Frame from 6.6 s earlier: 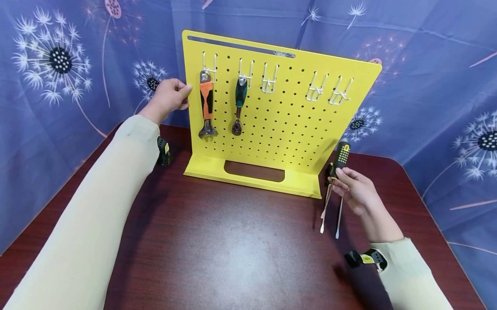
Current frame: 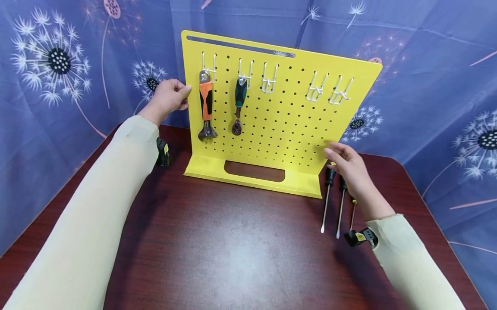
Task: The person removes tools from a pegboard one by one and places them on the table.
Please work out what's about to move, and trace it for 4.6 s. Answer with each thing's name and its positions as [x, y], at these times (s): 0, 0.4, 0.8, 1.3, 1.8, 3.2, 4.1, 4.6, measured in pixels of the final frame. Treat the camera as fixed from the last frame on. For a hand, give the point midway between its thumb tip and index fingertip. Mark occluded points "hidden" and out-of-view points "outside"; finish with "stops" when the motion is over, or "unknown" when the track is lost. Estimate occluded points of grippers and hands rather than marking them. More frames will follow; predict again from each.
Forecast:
green-handled ratchet wrench: [239, 106] [239, 106] [239, 106] [239, 106] [239, 106] [239, 109] [239, 114] [237, 119]
right hand: [330, 146] [285, 130] [262, 119] [245, 110] [240, 105] [238, 113] [239, 118] [237, 123]

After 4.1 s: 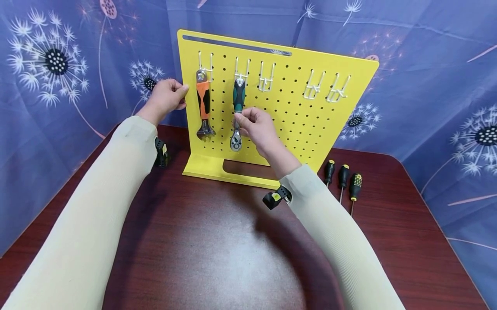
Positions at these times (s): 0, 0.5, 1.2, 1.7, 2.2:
green-handled ratchet wrench: [238, 114] [235, 118] [252, 140] [273, 153] [311, 164]
right hand: [238, 117] [237, 122] [252, 142] [276, 155] [312, 164]

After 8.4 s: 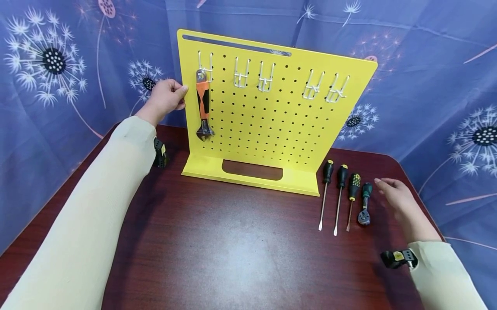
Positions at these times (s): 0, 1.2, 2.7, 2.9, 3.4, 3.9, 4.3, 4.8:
orange and black adjustable wrench: [203, 105] [203, 105] [203, 105] [203, 105] [202, 109] [202, 114] [202, 117] [201, 118]
right hand: [381, 177] [257, 126] [204, 110] [204, 111] [202, 114] [202, 117] [200, 119] [200, 120]

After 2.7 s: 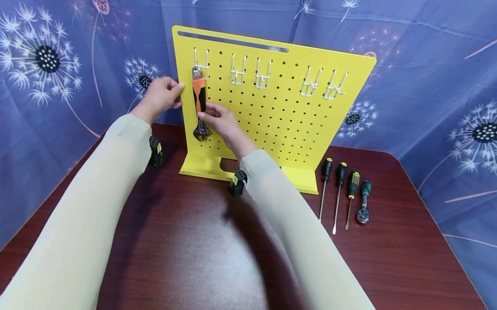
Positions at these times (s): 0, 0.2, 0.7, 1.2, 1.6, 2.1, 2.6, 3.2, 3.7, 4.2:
orange and black adjustable wrench: [200, 103] [200, 103] [199, 107] [199, 112] [198, 115] [198, 116] [198, 117] [196, 117] [203, 120] [224, 134]
right hand: [201, 108] [201, 109] [199, 112] [199, 115] [197, 117] [196, 119] [196, 118] [195, 119] [200, 123] [222, 140]

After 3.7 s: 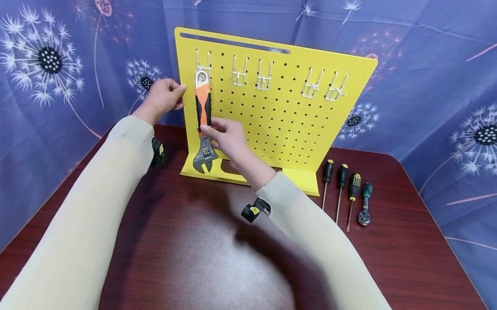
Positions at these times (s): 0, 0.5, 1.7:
orange and black adjustable wrench: [204, 121] [225, 136] hidden
right hand: [202, 124] [223, 141] unknown

